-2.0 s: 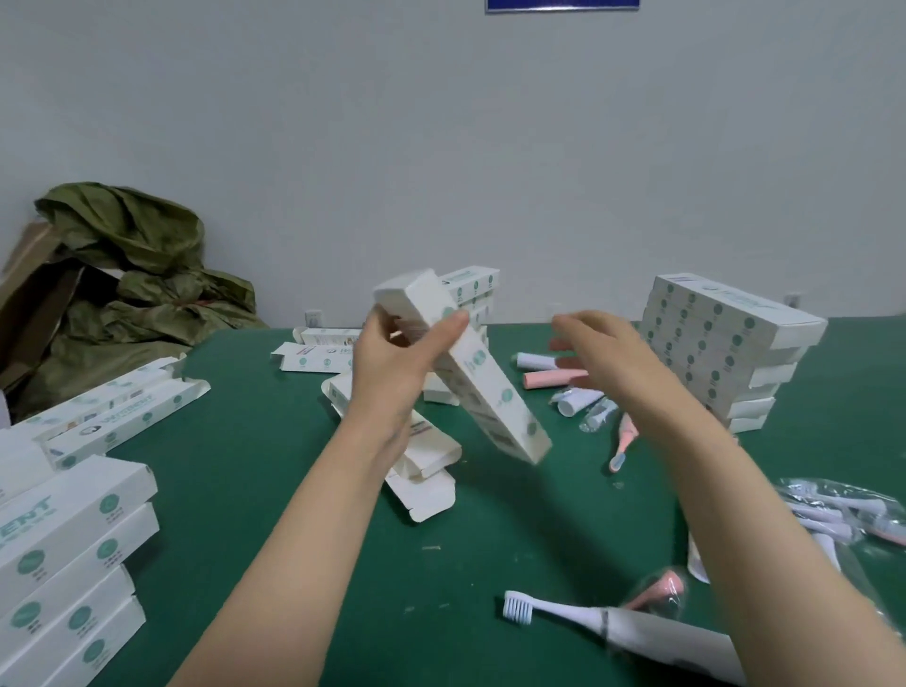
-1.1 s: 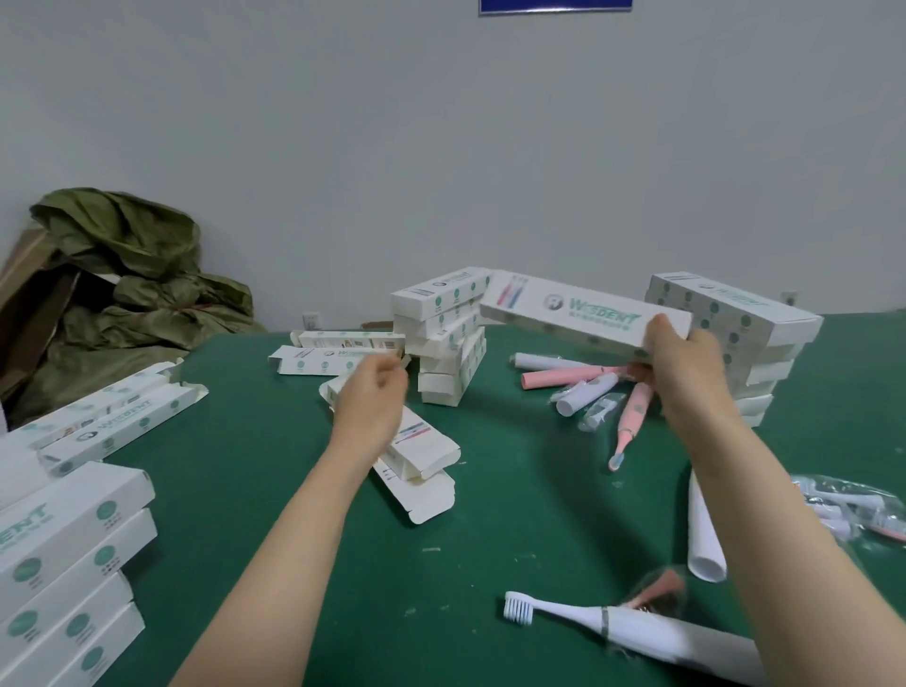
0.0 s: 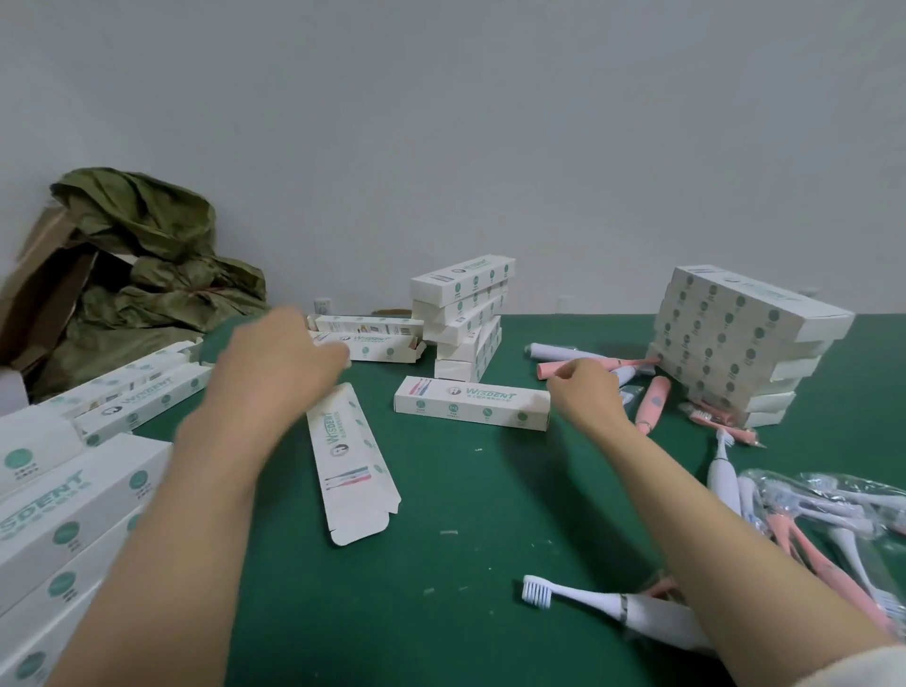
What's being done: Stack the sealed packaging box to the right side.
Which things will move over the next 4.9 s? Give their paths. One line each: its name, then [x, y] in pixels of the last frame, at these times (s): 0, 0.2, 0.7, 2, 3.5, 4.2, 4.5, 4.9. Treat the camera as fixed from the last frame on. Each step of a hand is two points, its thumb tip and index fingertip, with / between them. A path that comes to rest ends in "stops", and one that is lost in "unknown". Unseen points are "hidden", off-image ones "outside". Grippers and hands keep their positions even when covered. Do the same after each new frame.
white toothbrush box: [328, 347] [395, 291] [506, 390] [485, 335] [436, 385] [476, 371] [487, 377] [466, 353]
left hand: [327, 339]/[308, 329] [305, 255]/[365, 240] [442, 407]/[488, 377] [523, 337]/[500, 292] [514, 395]/[505, 310] [505, 347]/[504, 370] [521, 399]/[513, 363] [474, 352]/[480, 318]
right hand: [568, 384]/[554, 397] [529, 342]/[512, 378] [569, 337]/[554, 362] [493, 299]/[477, 249] [520, 326]/[509, 345] [501, 365]/[495, 378] [516, 366]/[495, 370] [630, 379]/[626, 388]

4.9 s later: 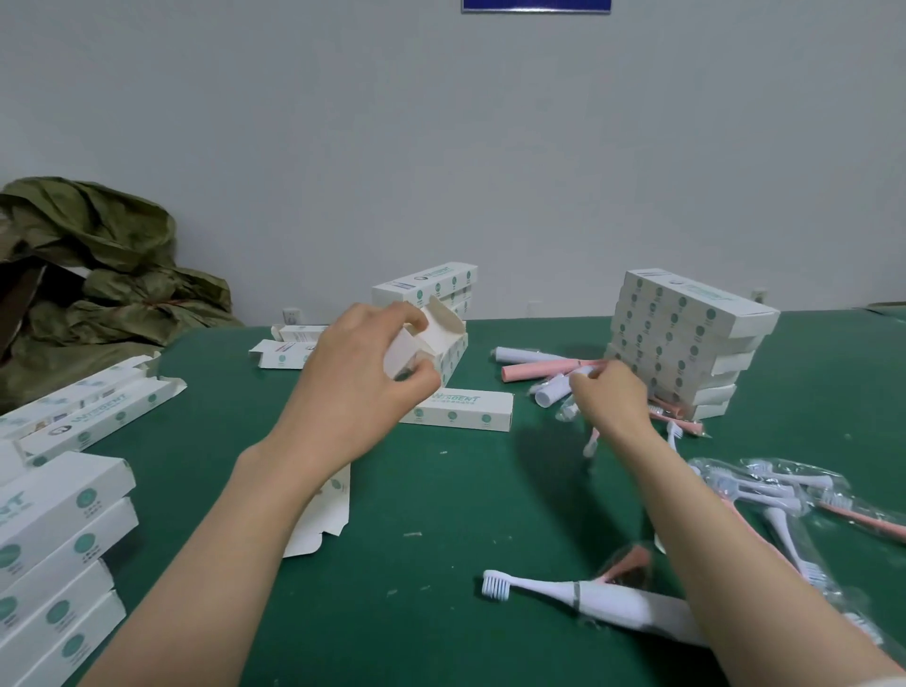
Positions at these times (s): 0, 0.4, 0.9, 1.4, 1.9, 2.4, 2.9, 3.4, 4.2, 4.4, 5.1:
white toothbrush box: [411, 357] [396, 358] [397, 367] [402, 369] [411, 355] [410, 365] [422, 375] [422, 379] [425, 370] [415, 363] [432, 373]
pink electric toothbrush: [595, 436] [585, 431] [559, 443] [550, 267] [467, 292] [431, 364] [444, 378] [441, 376] [443, 370] [440, 360] [452, 376]
wrapped pink brush head: [662, 405] [662, 405] [662, 405] [662, 405] [662, 405] [662, 405] [641, 408] [627, 409] [528, 297] [478, 296] hidden
left hand: [426, 357]/[433, 324] [413, 359]/[418, 330] [415, 372]/[415, 337] [437, 372]/[421, 329] [462, 356]/[441, 309] [450, 372]/[428, 329] [458, 383]/[441, 337] [460, 383]/[442, 337] [468, 377]/[443, 324] [465, 361]/[433, 308] [477, 383]/[442, 311]
right hand: [582, 378]/[580, 387] [576, 460]/[594, 446] [555, 411]/[570, 418] [565, 253]/[549, 266] [441, 315]/[479, 258] [435, 352]/[415, 353] [654, 421]/[649, 407] [645, 410]/[644, 415] [555, 266]/[556, 249] [495, 259]/[513, 245] [486, 299]/[459, 313]

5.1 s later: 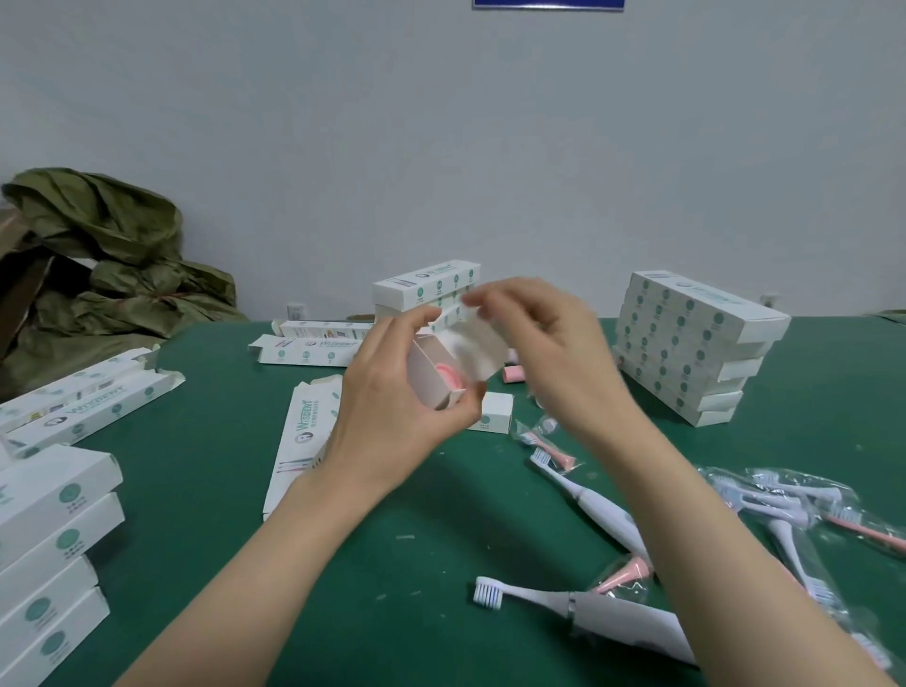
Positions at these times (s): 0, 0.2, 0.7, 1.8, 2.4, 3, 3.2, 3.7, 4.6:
white toothbrush box: [429, 373] [419, 372] [421, 376] [346, 468] [337, 453] [428, 372] [442, 371] [412, 361] [429, 397]
wrapped pink brush head: [549, 449] [549, 449] [539, 446] [474, 349] [439, 363] hidden hidden hidden hidden
left hand: [475, 384]/[441, 309] [465, 377]/[431, 317] [468, 381]/[440, 325] [491, 415]/[456, 340] [480, 384]/[434, 307] [481, 370]/[434, 294] [509, 396]/[450, 286] [467, 349]/[450, 330] [454, 424]/[430, 350]
right hand: [485, 298]/[457, 312] [566, 366]/[551, 376] [530, 436]/[572, 449] [462, 368]/[490, 332] [471, 342]/[451, 337] [481, 318]/[482, 306] [480, 299]/[496, 365] [457, 298]/[411, 344] [498, 342]/[459, 354]

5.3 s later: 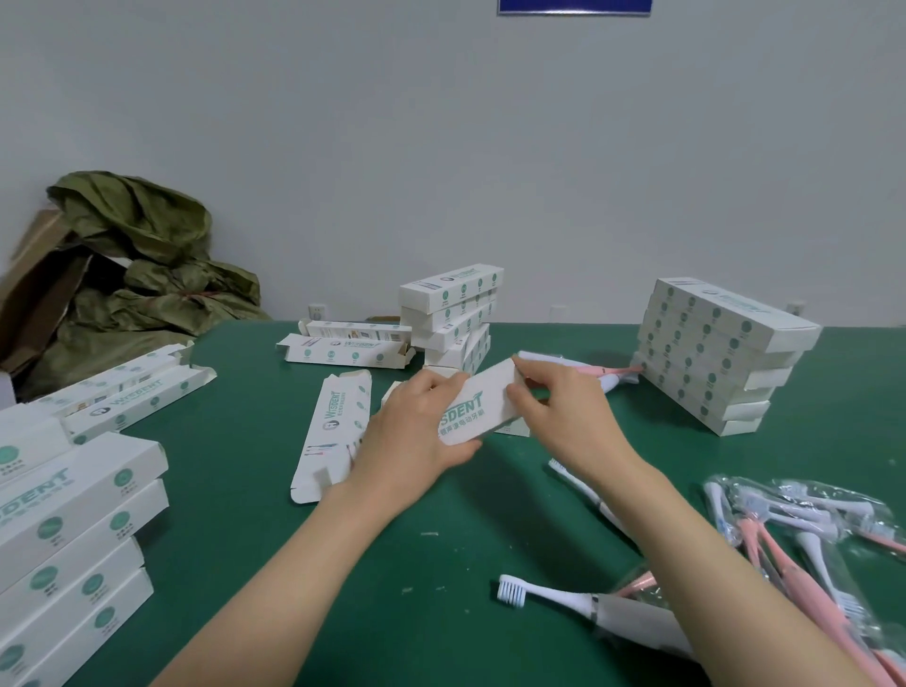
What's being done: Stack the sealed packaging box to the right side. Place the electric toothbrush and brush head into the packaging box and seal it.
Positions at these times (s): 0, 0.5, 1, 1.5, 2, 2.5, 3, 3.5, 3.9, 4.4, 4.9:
white toothbrush box: [460, 411] [456, 384] [445, 382] [475, 400] stops
white toothbrush box: [331, 435] [331, 435] [339, 417] [286, 336] [492, 319] [397, 282] [426, 348] [422, 351] [421, 344] [396, 341] [443, 342]
left hand: [480, 434]/[474, 368] [436, 419]/[430, 337] [381, 442]/[312, 427] [302, 375]/[270, 374] [461, 396]/[425, 291] [409, 295]/[351, 233] [454, 371]/[456, 309] [488, 366]/[449, 318] [480, 368]/[448, 332] [425, 276]/[383, 257] [345, 302]/[274, 262]
right hand: [515, 384]/[518, 397] [532, 421]/[531, 385] [517, 403]/[526, 388] [518, 362]/[533, 333] [495, 317]/[479, 320] [455, 319]/[479, 395] [491, 296]/[443, 313] [471, 317]/[436, 298] [464, 324]/[442, 291] [507, 291]/[493, 285] [543, 355]/[527, 355]

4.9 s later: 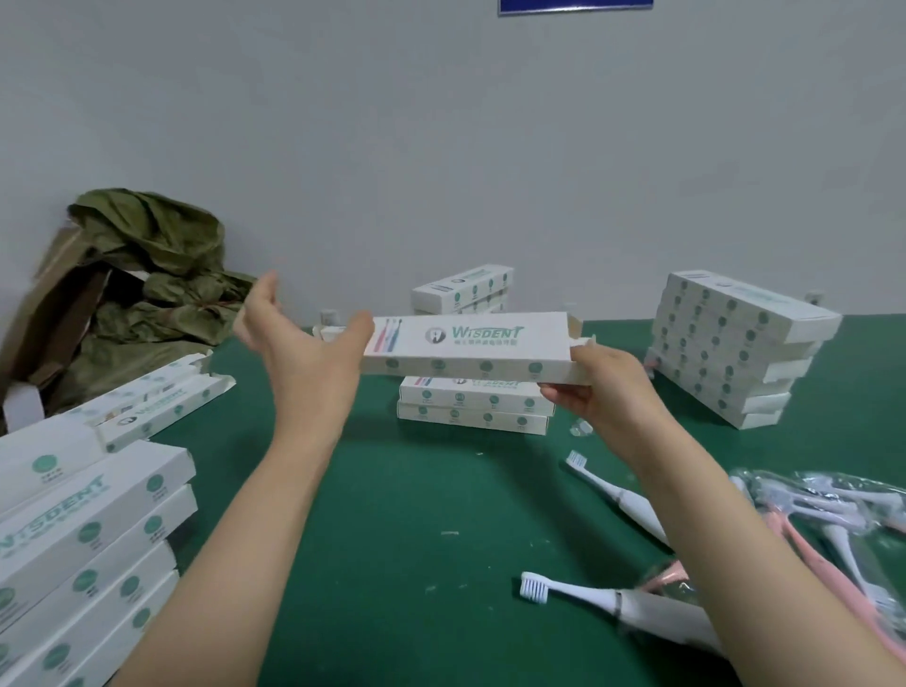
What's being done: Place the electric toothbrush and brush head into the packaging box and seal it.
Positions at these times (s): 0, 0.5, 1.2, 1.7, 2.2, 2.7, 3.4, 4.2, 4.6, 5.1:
white toothbrush box: [460, 344] [428, 397] [437, 379] [373, 412] [369, 432] [488, 403] [447, 389] [470, 400] [469, 390] [478, 395]
white electric toothbrush: [634, 507] [634, 507] [678, 533] [616, 383] [556, 430] [524, 380] hidden hidden hidden hidden
wrapped white brush head: [582, 426] [582, 426] [582, 426] [582, 426] hidden hidden [592, 418] [501, 376] [507, 358] [506, 361]
left hand: [362, 308]/[292, 272] [486, 356]/[489, 362] [458, 381]/[450, 349] [443, 380]/[430, 349] [479, 425]/[471, 366] [534, 427]/[517, 373] [476, 405]/[462, 349] [506, 421]/[493, 362] [509, 410]/[490, 336] [513, 421]/[500, 348]
right hand: [557, 354]/[541, 354] [495, 353]/[478, 373] [647, 532]/[665, 513] [576, 358]/[581, 357] [561, 447]/[538, 421] [480, 361]/[507, 325] [615, 415]/[586, 395] [496, 372]/[475, 367] [490, 354]/[508, 350] [522, 364]/[495, 324]

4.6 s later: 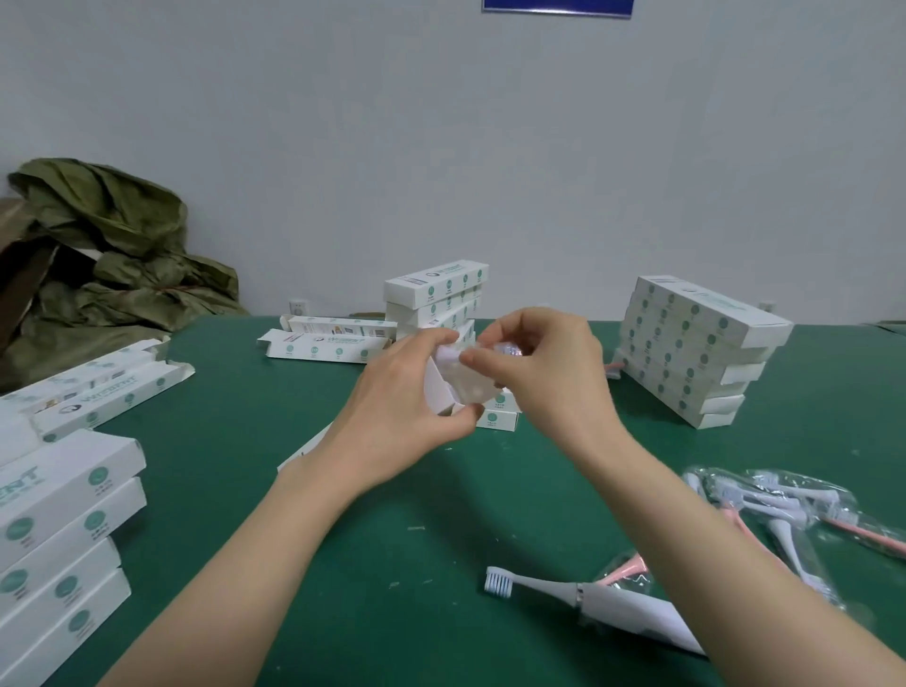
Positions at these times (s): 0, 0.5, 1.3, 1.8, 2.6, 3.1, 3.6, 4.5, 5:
white toothbrush box: [439, 385] [447, 391] [424, 382] [410, 376] [417, 376] [425, 378] [432, 369] [436, 369] [422, 385]
wrapped white brush head: [545, 390] [545, 390] [545, 390] [537, 393] [466, 328] [449, 348] hidden hidden hidden
left hand: [479, 406]/[462, 331] [482, 417]/[472, 343] [461, 409]/[447, 332] [449, 399]/[434, 326] [458, 395]/[434, 333] [466, 395]/[439, 326] [474, 382]/[444, 319] [473, 414]/[436, 323] [459, 396]/[432, 330]
right hand: [461, 349]/[480, 345] [493, 360]/[467, 320] [569, 350]/[546, 350] [546, 385]/[546, 396] [493, 306]/[479, 316] [466, 329]/[462, 325] [460, 338]/[454, 313] [477, 331]/[450, 341] [465, 343]/[457, 315]

